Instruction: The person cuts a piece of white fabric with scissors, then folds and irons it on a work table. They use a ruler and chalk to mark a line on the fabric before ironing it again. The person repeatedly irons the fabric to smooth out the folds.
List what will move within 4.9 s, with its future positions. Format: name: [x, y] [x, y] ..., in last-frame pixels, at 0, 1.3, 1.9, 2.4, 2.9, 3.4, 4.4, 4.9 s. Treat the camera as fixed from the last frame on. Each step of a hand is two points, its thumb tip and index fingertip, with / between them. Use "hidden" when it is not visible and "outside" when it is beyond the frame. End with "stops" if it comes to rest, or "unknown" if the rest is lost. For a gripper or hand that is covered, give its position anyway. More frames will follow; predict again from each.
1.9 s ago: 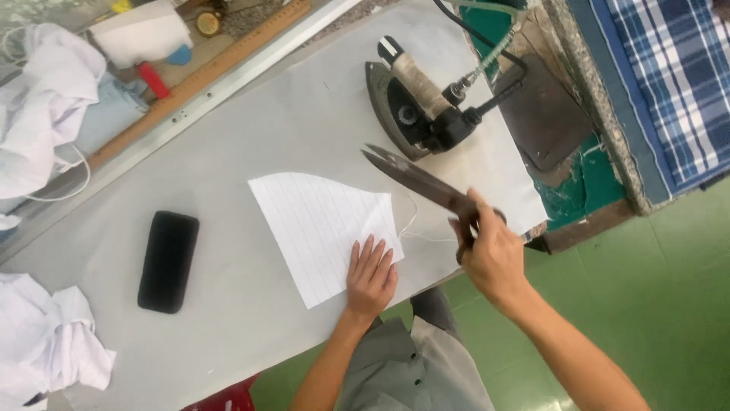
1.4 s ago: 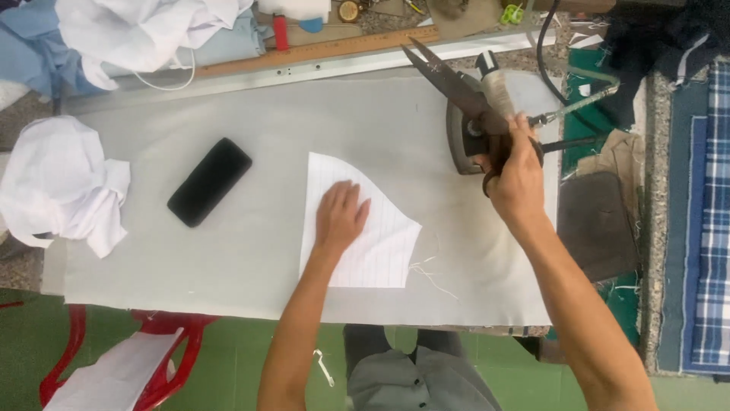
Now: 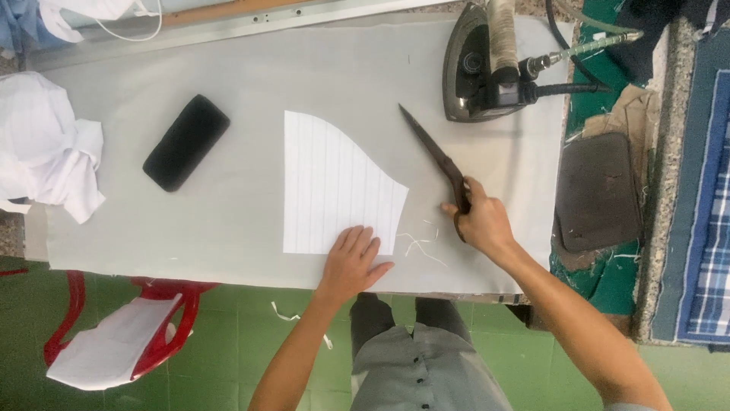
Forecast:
large dark tailor's scissors: [447, 167] [444, 262] [436, 253] [468, 226] [465, 228] [457, 224] [428, 286] [427, 251]
left hand: [391, 266]/[379, 242] [399, 213]/[376, 176] [399, 212]/[376, 175] [403, 213]/[381, 177] [403, 212]/[381, 176] [402, 212]/[380, 176] [370, 215]/[349, 173] [235, 217]/[243, 210]
right hand: [445, 208]/[467, 182] [456, 298]/[446, 303] [439, 291]/[445, 303] [493, 255]/[496, 257] [483, 262]/[489, 261] [477, 256]/[485, 258] [428, 331]/[418, 320] [403, 294]/[424, 291]

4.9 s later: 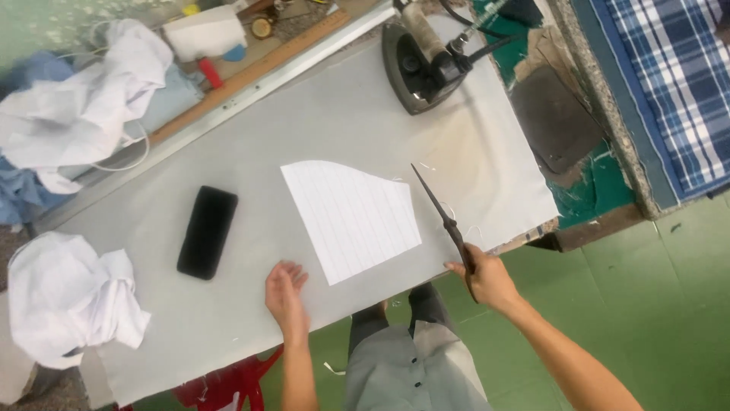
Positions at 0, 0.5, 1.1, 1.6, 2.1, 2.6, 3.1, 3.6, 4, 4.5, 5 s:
large dark tailor's scissors: [449, 225] [368, 114] [369, 83] [369, 83] [369, 83] [369, 83] [369, 83] [369, 83] [369, 83] [331, 134] [324, 132]
small white striped sleeve piece: [350, 217] [353, 216] [290, 296] outside outside outside stops
steam iron: [423, 63] [423, 63] [423, 63] [423, 63] [423, 63] [423, 63] [423, 63] [423, 63] [389, 133] [513, 153] [523, 145]
black phone-like slab: [208, 232] [208, 232] [208, 232] [208, 232] [208, 232] [208, 232] [208, 232] [208, 232] [208, 232] [208, 232] [167, 265]
left hand: [278, 271]/[281, 264] [329, 266]/[329, 271] [253, 356]/[246, 347] outside outside outside [210, 382]/[177, 385] [338, 216]/[315, 191] [373, 199]/[351, 173] [387, 177]/[364, 151] [196, 278]/[154, 279]
right hand: [448, 269]/[463, 259] [387, 144]/[376, 129] [343, 254]/[318, 254] outside outside outside [195, 356]/[179, 338] [391, 140]/[386, 125] [393, 122]/[388, 87] [526, 142]/[547, 113] [316, 153]/[324, 123]

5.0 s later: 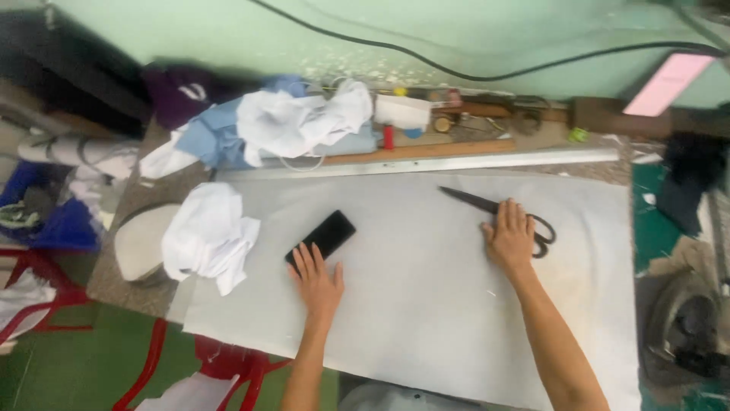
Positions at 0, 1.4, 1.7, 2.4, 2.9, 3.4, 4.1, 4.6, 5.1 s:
black phone-like slab: [322, 241] [338, 189] [338, 189] [342, 179] stops
long white striped shirt panel: [228, 249] [228, 249] [390, 258] [388, 262] [407, 262] [415, 262] [430, 251] [442, 257] [389, 257]
left hand: [339, 264]/[315, 246] [344, 287]/[338, 261] [351, 285]/[338, 261] [347, 209]/[345, 190] [378, 288]/[362, 253] [363, 262]/[349, 251] [378, 292]/[378, 279] [395, 255]/[401, 248] [357, 347]/[350, 320]
right hand: [483, 222]/[502, 202] [430, 248]/[457, 246] [409, 269]/[432, 249] [389, 291]/[421, 260] [456, 255]/[453, 250] [421, 288]/[441, 269] [458, 284]/[464, 269] [497, 247]/[525, 233] [459, 312]/[460, 310]

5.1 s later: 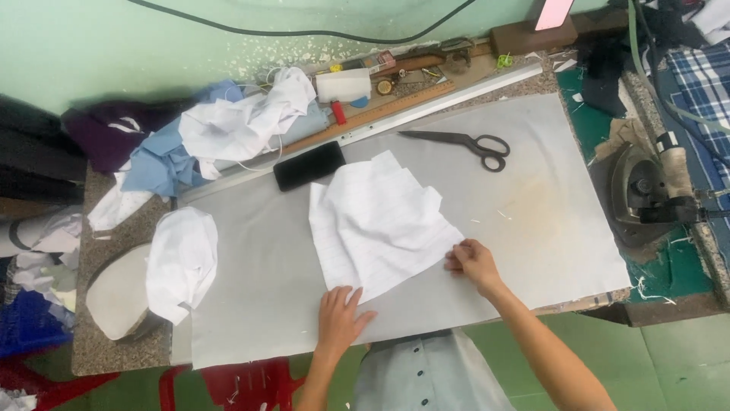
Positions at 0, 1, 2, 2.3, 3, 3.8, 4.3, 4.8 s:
long white striped shirt panel: [376, 226] [360, 227] [382, 272] [402, 334] [406, 280] [400, 290] [381, 293] [387, 289]
left hand: [375, 312]/[360, 290] [400, 257]/[400, 264] [238, 354]/[230, 347] [179, 352]/[193, 346] [369, 296]/[352, 277] [307, 339]/[278, 321] [343, 334]/[318, 312] [579, 323]/[557, 289]
right hand: [456, 245]/[456, 245] [408, 272]/[421, 237] [537, 272]/[534, 254] [625, 293]/[587, 277] [470, 268]/[482, 242] [478, 311]/[499, 280] [516, 302]/[529, 279] [655, 204]/[687, 186]

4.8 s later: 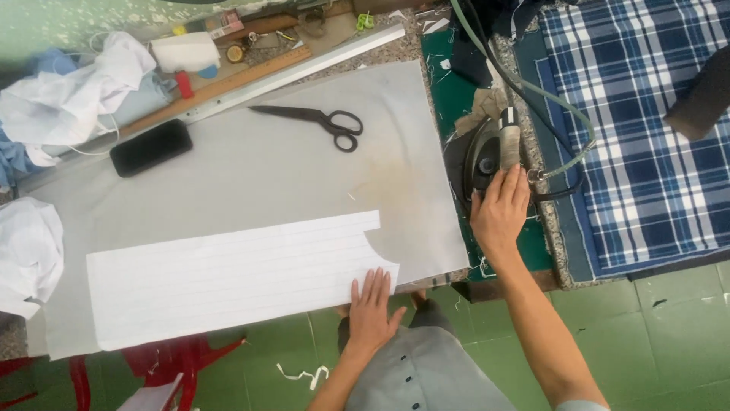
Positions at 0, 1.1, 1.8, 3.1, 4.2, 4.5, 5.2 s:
steam iron: [495, 160] [272, 265] [113, 277] [456, 192] [500, 167] stops
left hand: [405, 307]/[388, 274] [181, 279]/[162, 266] [99, 310]/[67, 310] [282, 242]/[256, 217] [159, 278]/[130, 268] [151, 282]/[124, 272] [216, 195]/[198, 183]
right hand: [476, 188]/[501, 171] [223, 289]/[240, 268] [39, 291]/[70, 278] [440, 165]/[456, 178] [297, 269]/[296, 241] [294, 268]/[293, 244] [287, 72]/[279, 57]

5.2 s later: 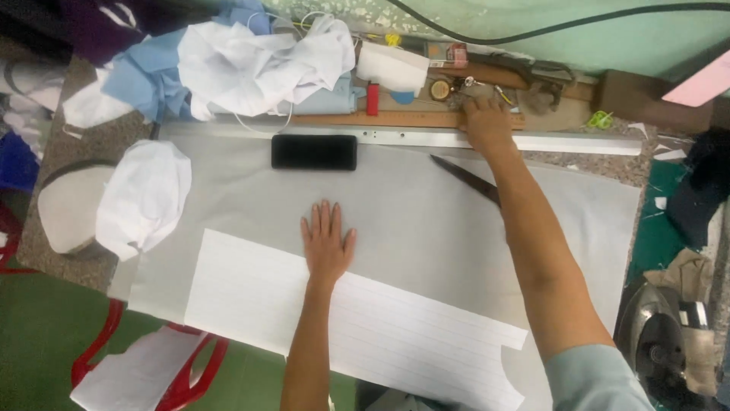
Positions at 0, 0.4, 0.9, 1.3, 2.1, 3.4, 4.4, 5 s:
wooden ruler: [405, 119] [397, 121] [436, 143] [323, 170] [288, 307] outside outside outside
blue tailor's chalk: [403, 97] [403, 97] [403, 97] [403, 97] [420, 134] [526, 326] [530, 333] [535, 335]
left hand: [354, 230]/[337, 206] [355, 229]/[336, 205] [415, 215]/[405, 195] [318, 185]/[325, 178] [286, 337]/[282, 323] outside/[458, 407] outside/[474, 410] outside
right hand: [470, 124]/[468, 104] [474, 123]/[474, 109] [526, 170]/[526, 167] [394, 257]/[381, 258] [410, 131]/[417, 127] [534, 330]/[529, 320] [537, 339]/[533, 328] [541, 338]/[539, 334]

